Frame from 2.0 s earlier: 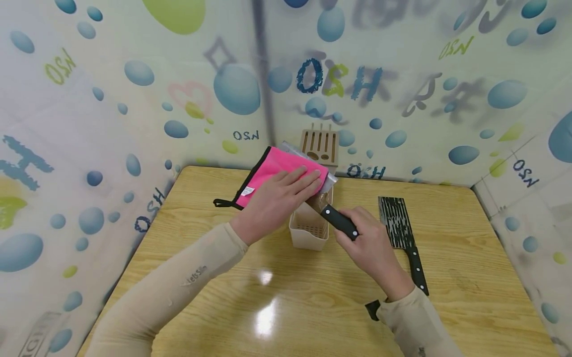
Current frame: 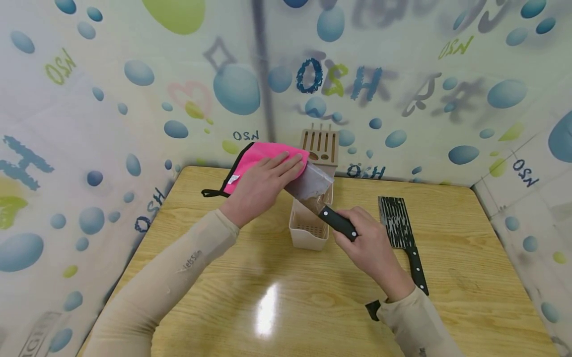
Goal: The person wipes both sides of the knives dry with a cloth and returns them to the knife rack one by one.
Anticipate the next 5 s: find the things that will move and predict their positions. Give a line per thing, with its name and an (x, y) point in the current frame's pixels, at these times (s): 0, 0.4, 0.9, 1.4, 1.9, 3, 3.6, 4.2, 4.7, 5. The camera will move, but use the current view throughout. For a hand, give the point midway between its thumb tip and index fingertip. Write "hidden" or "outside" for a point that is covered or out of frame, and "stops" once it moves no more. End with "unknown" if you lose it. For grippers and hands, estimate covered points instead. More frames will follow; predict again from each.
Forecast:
silver cleaver with black handle: (313, 193) (312, 193) (312, 192) (312, 192) (314, 191) (325, 188) (324, 180) (324, 172) (333, 163) (339, 163)
pink cloth with black trim: (263, 168) (253, 165) (247, 163) (248, 164) (261, 170) (287, 180) (285, 183) (259, 182) (242, 181) (235, 189)
left hand: (287, 170) (276, 164) (268, 160) (270, 163) (286, 172) (311, 195) (309, 200) (282, 186) (263, 182) (257, 185)
right hand: (330, 222) (330, 221) (331, 222) (332, 221) (332, 219) (335, 215) (335, 215) (344, 207) (356, 197) (358, 197)

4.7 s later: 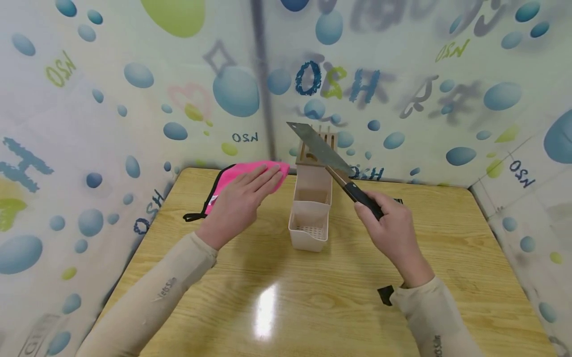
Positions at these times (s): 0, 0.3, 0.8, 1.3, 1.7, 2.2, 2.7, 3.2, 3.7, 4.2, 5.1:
silver cleaver with black handle: (332, 164) (338, 164) (342, 166) (342, 163) (339, 160) (338, 149) (333, 142) (330, 140) (327, 137) (318, 132) (315, 125)
pink cloth with black trim: (241, 182) (235, 190) (231, 205) (235, 220) (240, 224) (243, 226) (246, 232) stops
left hand: (262, 183) (256, 186) (251, 200) (253, 213) (259, 219) (261, 223) (279, 206) (289, 204) stops
right hand: (355, 198) (357, 198) (357, 196) (359, 187) (359, 179) (359, 169) (359, 157) (357, 144) (350, 134) (330, 122) (324, 108)

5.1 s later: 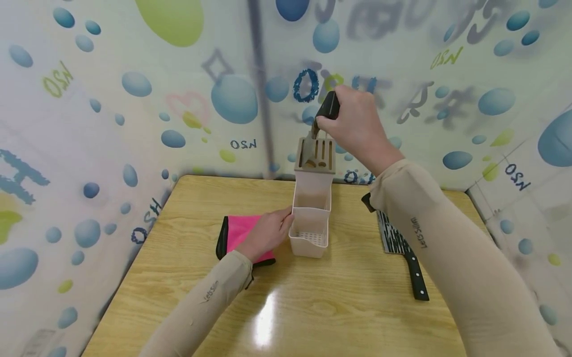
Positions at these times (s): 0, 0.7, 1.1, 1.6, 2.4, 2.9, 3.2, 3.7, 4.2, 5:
silver cleaver with black handle: (314, 132) (310, 129) (307, 128) (304, 131) (303, 133) (303, 135) stops
right hand: (323, 115) (313, 111) (305, 112) (301, 111) (298, 116) (297, 118) (296, 118) (296, 123) (297, 124) (315, 143)

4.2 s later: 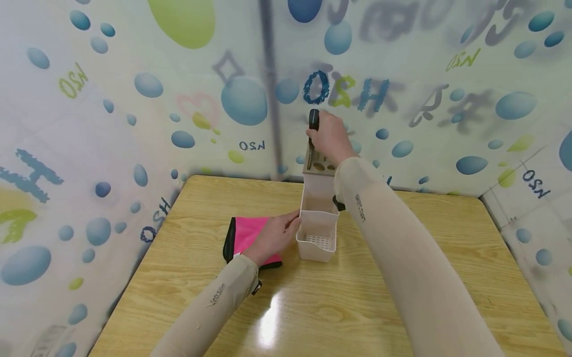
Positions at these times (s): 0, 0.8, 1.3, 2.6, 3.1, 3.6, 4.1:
left hand: (297, 213) (290, 212) (274, 215) (262, 233) (262, 237) stops
right hand: (306, 126) (325, 145) (362, 155) (421, 221) (425, 254) (421, 273) unknown

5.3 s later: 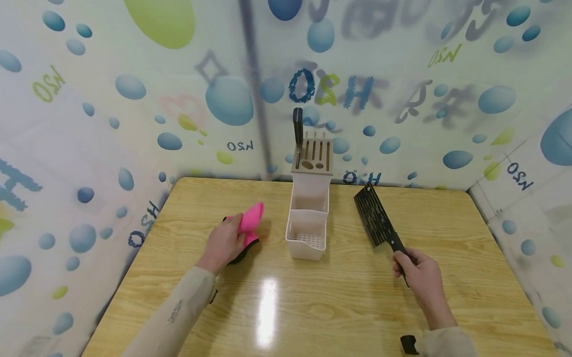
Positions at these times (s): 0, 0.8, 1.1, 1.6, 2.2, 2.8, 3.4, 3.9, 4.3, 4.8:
black striped cleaver: (382, 228) (377, 210) (369, 207) (341, 212) (323, 218) stops
pink cloth with black trim: (247, 231) (256, 219) (262, 212) (270, 200) (270, 191) (269, 186) (275, 189) (273, 186) (277, 193) (280, 198)
left hand: (239, 227) (247, 213) (253, 205) (264, 197) (274, 188) (276, 182) (285, 185) (282, 183) (287, 190) (292, 195)
right hand: (391, 250) (392, 243) (386, 244) (363, 246) (345, 252) (341, 257) (339, 255) (337, 257) (336, 254) (337, 249)

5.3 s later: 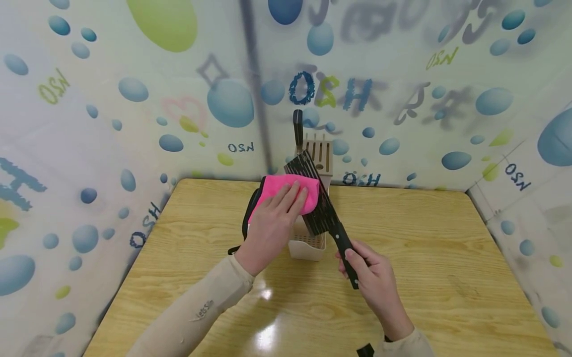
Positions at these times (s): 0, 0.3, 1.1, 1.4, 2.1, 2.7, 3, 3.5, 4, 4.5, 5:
black striped cleaver: (324, 214) (326, 211) (333, 201) (333, 199) (322, 184) (321, 210) (319, 211) (317, 213) (315, 215) (322, 211) (329, 204)
pink cloth with black trim: (283, 201) (286, 203) (293, 210) (293, 212) (298, 208) (287, 196) (280, 189) (271, 182) (267, 179) (279, 190) (290, 200)
left hand: (295, 198) (298, 201) (308, 212) (309, 214) (313, 211) (300, 196) (293, 188) (282, 176) (280, 174) (293, 187) (303, 200)

